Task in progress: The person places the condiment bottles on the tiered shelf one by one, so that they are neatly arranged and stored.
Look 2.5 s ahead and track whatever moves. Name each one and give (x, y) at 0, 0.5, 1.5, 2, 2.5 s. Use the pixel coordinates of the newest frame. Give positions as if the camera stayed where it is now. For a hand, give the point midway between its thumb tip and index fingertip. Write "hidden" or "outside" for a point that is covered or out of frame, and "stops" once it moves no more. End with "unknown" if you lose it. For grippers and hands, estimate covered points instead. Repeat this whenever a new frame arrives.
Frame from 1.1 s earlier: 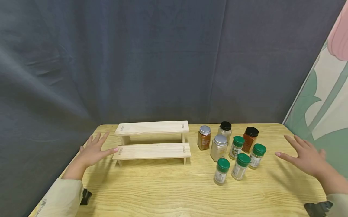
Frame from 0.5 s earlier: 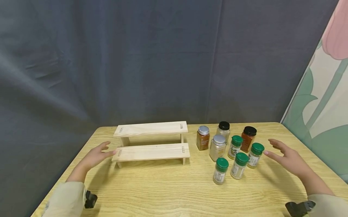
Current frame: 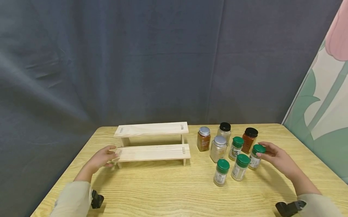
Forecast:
green-capped spice bottle: (256, 157) (256, 156) (256, 144) (247, 133) (231, 128)
right hand: (263, 148) (262, 148) (264, 136) (255, 125) (238, 120)

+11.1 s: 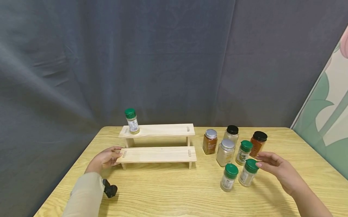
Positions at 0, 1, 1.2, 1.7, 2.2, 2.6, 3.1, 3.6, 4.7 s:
green-capped spice bottle: (249, 172) (249, 173) (249, 174) (250, 170) (255, 160) (253, 150) (238, 143) (217, 141) (175, 128)
right hand: (261, 158) (254, 165) (254, 164) (256, 160) (260, 150) (259, 140) (243, 133) (221, 132) (179, 118)

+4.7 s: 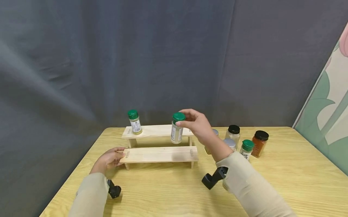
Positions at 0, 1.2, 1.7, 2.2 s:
green-capped spice bottle: (177, 128) (159, 122) (152, 122) (149, 122)
right hand: (181, 119) (162, 113) (154, 115) (150, 113)

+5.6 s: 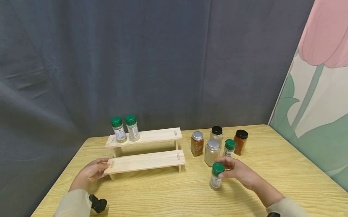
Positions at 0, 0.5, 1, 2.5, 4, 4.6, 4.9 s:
green-capped spice bottle: (216, 176) (217, 176) (216, 171) (171, 132) (147, 126) stops
right hand: (222, 168) (220, 168) (220, 161) (174, 123) (149, 117) stops

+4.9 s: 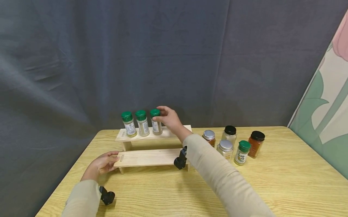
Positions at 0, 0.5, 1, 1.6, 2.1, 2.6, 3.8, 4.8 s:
right hand: (159, 113) (164, 112) (171, 113) (185, 116) (197, 120) (212, 125) (256, 136) (253, 146)

